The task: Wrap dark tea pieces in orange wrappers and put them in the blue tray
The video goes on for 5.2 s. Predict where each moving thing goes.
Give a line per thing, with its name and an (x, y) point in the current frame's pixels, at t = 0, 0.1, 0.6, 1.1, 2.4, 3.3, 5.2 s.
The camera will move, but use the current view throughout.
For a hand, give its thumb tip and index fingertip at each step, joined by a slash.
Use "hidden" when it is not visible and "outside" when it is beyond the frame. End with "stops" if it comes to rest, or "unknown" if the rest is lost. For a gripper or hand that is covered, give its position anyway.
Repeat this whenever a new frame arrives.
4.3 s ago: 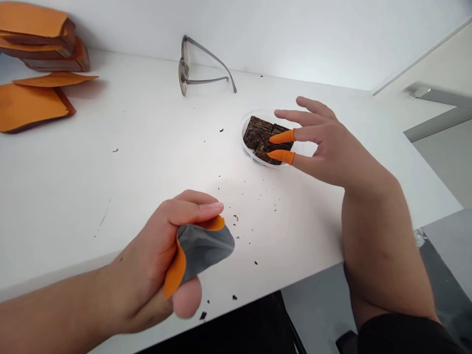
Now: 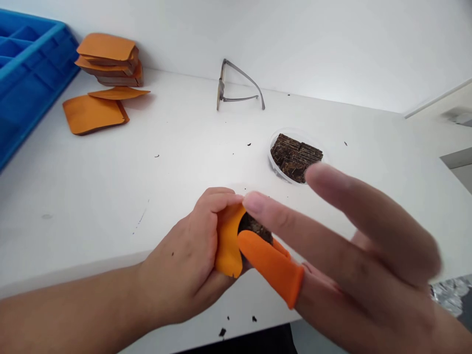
orange wrapper with silver lining: hidden (229, 241) (228, 253) (235, 247) (255, 213) outside outside
dark tea piece: (254, 229) (250, 229) (240, 248) hidden hidden hidden hidden
right hand: (271, 240)/(264, 255) (276, 247)/(268, 252) (261, 251)/(254, 235) (275, 260)/(258, 258) (279, 208)/(270, 195) unknown

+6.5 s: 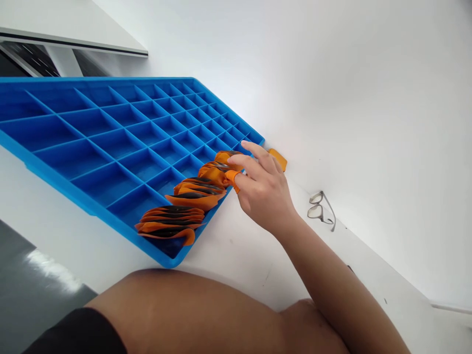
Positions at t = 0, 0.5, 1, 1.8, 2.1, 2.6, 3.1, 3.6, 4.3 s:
orange wrapper with silver lining: (220, 174) (252, 154) (247, 164) (237, 161) (233, 159) (231, 158) (242, 163) (236, 161) (236, 163)
right hand: (242, 174)/(234, 188) (276, 161)/(270, 160) (266, 171)/(259, 171) (244, 173)/(246, 167) (244, 170)/(248, 172) (235, 166)/(244, 172) (237, 172)/(242, 171) (243, 171)/(251, 180) (241, 178)/(245, 180)

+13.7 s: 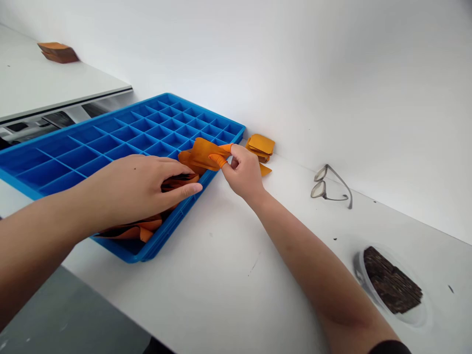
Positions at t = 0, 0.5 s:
right hand: (213, 154)/(216, 154) (200, 163)/(194, 163)

